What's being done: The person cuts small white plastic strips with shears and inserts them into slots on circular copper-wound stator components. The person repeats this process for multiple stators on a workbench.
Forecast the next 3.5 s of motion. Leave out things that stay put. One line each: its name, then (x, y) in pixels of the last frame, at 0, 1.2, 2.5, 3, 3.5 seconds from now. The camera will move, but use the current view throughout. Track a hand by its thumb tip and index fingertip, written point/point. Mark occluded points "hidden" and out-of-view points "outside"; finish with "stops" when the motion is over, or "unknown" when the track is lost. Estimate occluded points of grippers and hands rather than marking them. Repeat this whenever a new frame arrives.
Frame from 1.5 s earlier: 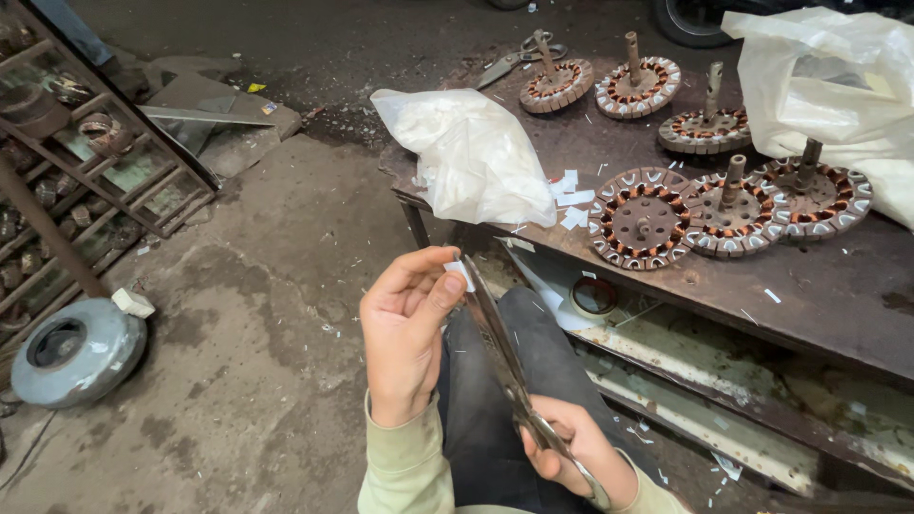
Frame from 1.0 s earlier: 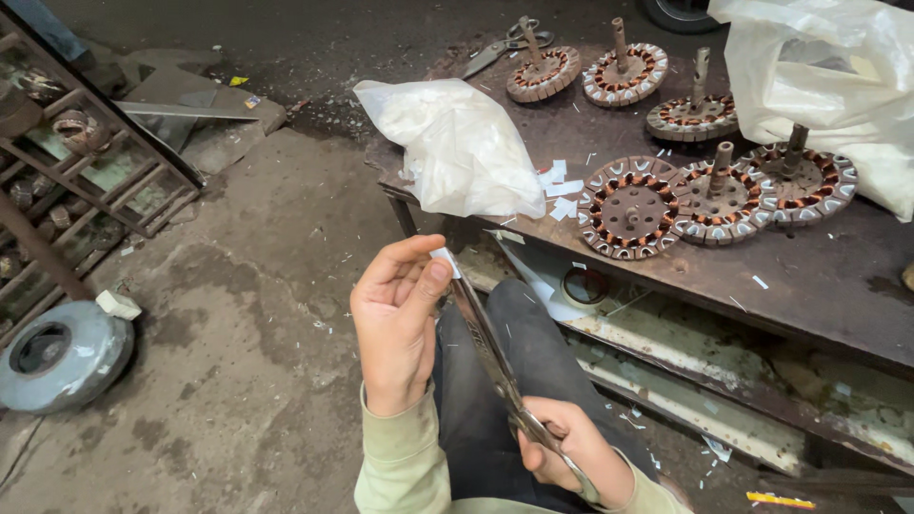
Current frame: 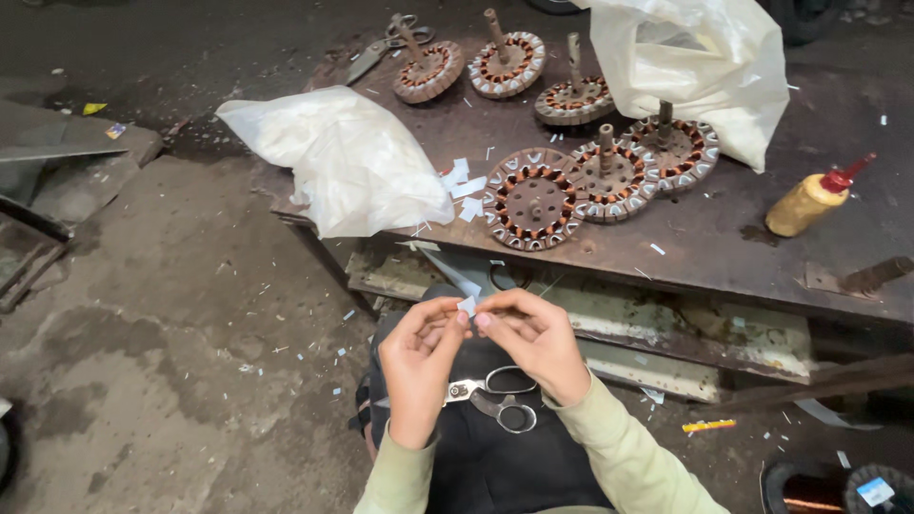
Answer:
copper-wound stator with white inserts: (534, 200) (534, 200) (544, 219) (544, 221) (552, 203)
small white plastic strip: (468, 306) (555, 202) (562, 202) (554, 195) hidden
left hand: (462, 318)/(459, 302) (534, 199)/(536, 193) (560, 208)/(552, 187) (536, 202)/(534, 179) (510, 176)/(512, 152)
right hand: (486, 323)/(481, 307) (560, 209)/(565, 198) (580, 205)/(588, 185) (575, 198)/(582, 185) (580, 164)/(598, 135)

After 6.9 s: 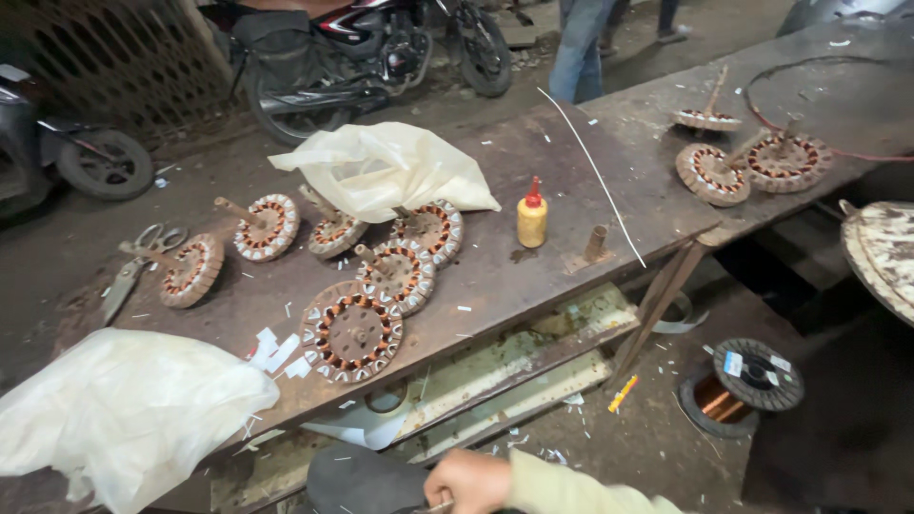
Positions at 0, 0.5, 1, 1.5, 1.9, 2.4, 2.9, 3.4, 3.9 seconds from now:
large metal shears: (433, 507) outside outside outside outside outside outside outside outside

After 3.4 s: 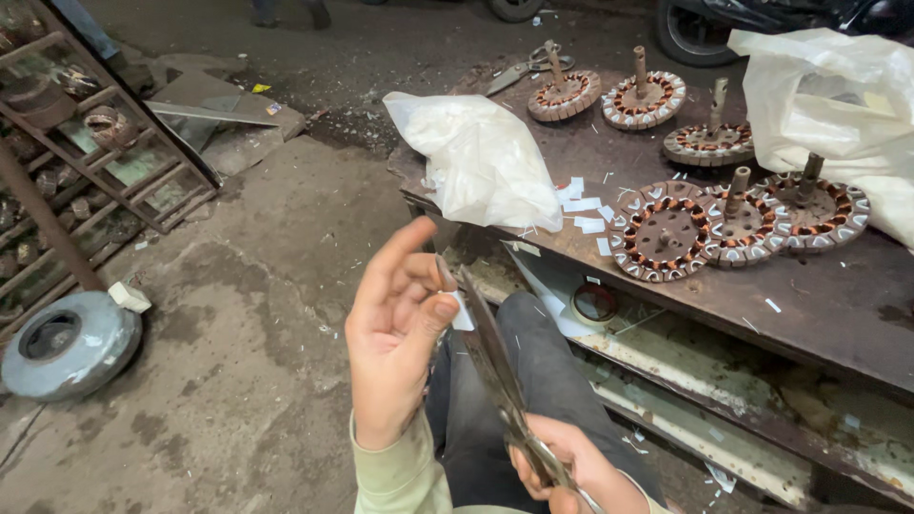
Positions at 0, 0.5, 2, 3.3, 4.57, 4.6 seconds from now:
small white plastic strip: (458, 311) (491, 342) (394, 278) (458, 301) (470, 315) (472, 316)
left hand: (451, 299)/(434, 244) (481, 325)/(471, 284) (412, 280)/(398, 263) (460, 305)/(445, 272) (465, 317)/(451, 299) (463, 314)/(449, 297)
right hand: (527, 473)/(520, 458) (538, 491)/(542, 469) (545, 489)/(521, 467) (534, 464)/(522, 456) (528, 471)/(534, 468) (527, 472)/(532, 469)

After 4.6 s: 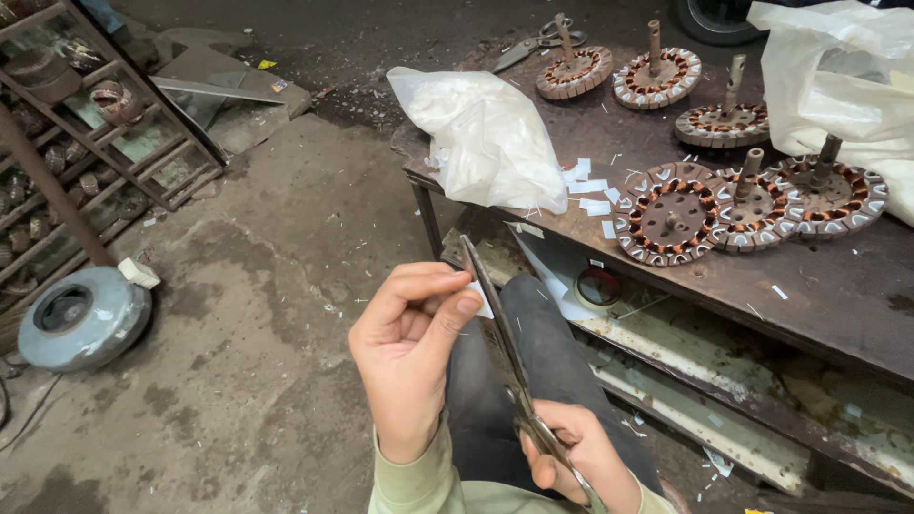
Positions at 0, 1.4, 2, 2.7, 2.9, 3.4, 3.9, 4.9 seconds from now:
large metal shears: (520, 400) (516, 343) (563, 392) stops
copper-wound stator with white inserts: (671, 214) (671, 214) (671, 214) (671, 214) (671, 214) (671, 214) (696, 226) (708, 237)
small white plastic strip: (478, 298) (438, 264) (538, 280) (612, 283) (616, 286) (661, 240) (712, 174) (749, 204)
left hand: (469, 297)/(455, 278) (437, 279)/(430, 254) (532, 290)/(531, 273) (604, 283)/(609, 277) (608, 285)/(601, 289) (643, 226)/(645, 222) (704, 154)/(709, 171) (727, 188)/(727, 188)
right hand: (530, 454)/(535, 452) (512, 398)/(548, 393) (539, 354)/(536, 338) (627, 285)/(620, 271) (626, 285)/(622, 274) (676, 236)/(685, 228) (732, 169)/(743, 164) (739, 215)/(781, 197)

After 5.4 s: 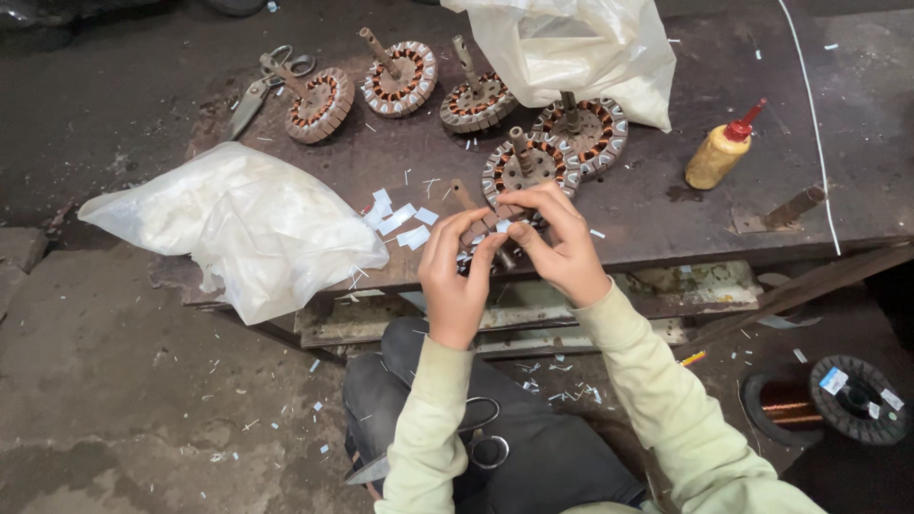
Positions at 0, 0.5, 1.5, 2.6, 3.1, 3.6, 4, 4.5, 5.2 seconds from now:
large metal shears: (474, 435) (474, 435) (474, 435) (423, 444) (459, 440) (449, 479) outside outside outside
copper-wound stator with white inserts: (488, 237) (499, 248) (474, 218) stops
small white plastic strip: hidden hidden hidden (380, 231) (267, 327) outside outside outside outside
left hand: (498, 235)/(481, 213) (496, 247)/(482, 224) (414, 234)/(410, 218) (382, 241)/(377, 226) (267, 333)/(260, 324) outside outside outside outside
right hand: (506, 229)/(502, 199) (515, 239)/(511, 212) (475, 168)/(474, 147) (473, 452)/(461, 436) (495, 451)/(494, 431) outside outside outside outside

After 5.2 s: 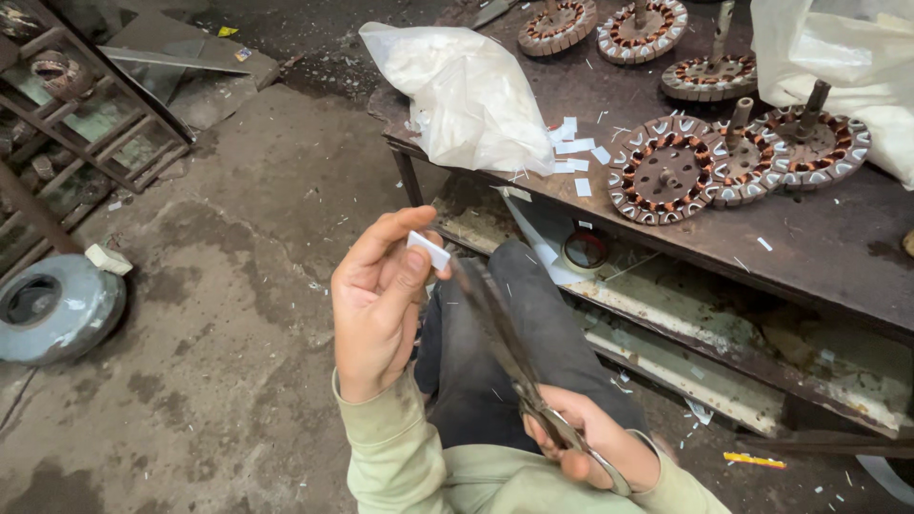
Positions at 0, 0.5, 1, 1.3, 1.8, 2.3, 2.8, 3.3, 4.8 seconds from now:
large metal shears: (526, 388) (523, 380) (528, 379) (530, 371) (520, 385) (522, 380) (516, 385) (521, 369) (504, 330)
small white plastic strip: (428, 250) (439, 250) (463, 262) (465, 269) (435, 255) (417, 242) (433, 249) (459, 263) (534, 243)
left hand: (425, 259)/(427, 222) (438, 262)/(425, 234) (457, 262)/(447, 241) (461, 272)/(449, 250) (433, 259)/(424, 240) (414, 252)/(407, 227) (437, 257)/(422, 236) (457, 269)/(439, 245) (523, 253)/(524, 237)
right hand: (552, 447)/(536, 432) (571, 450)/(534, 427) (563, 439)/(535, 419) (545, 442)/(554, 424) (526, 450)/(546, 445) (550, 445)/(535, 433) (561, 446)/(533, 437) (533, 428)/(540, 425) (555, 257)/(550, 241)

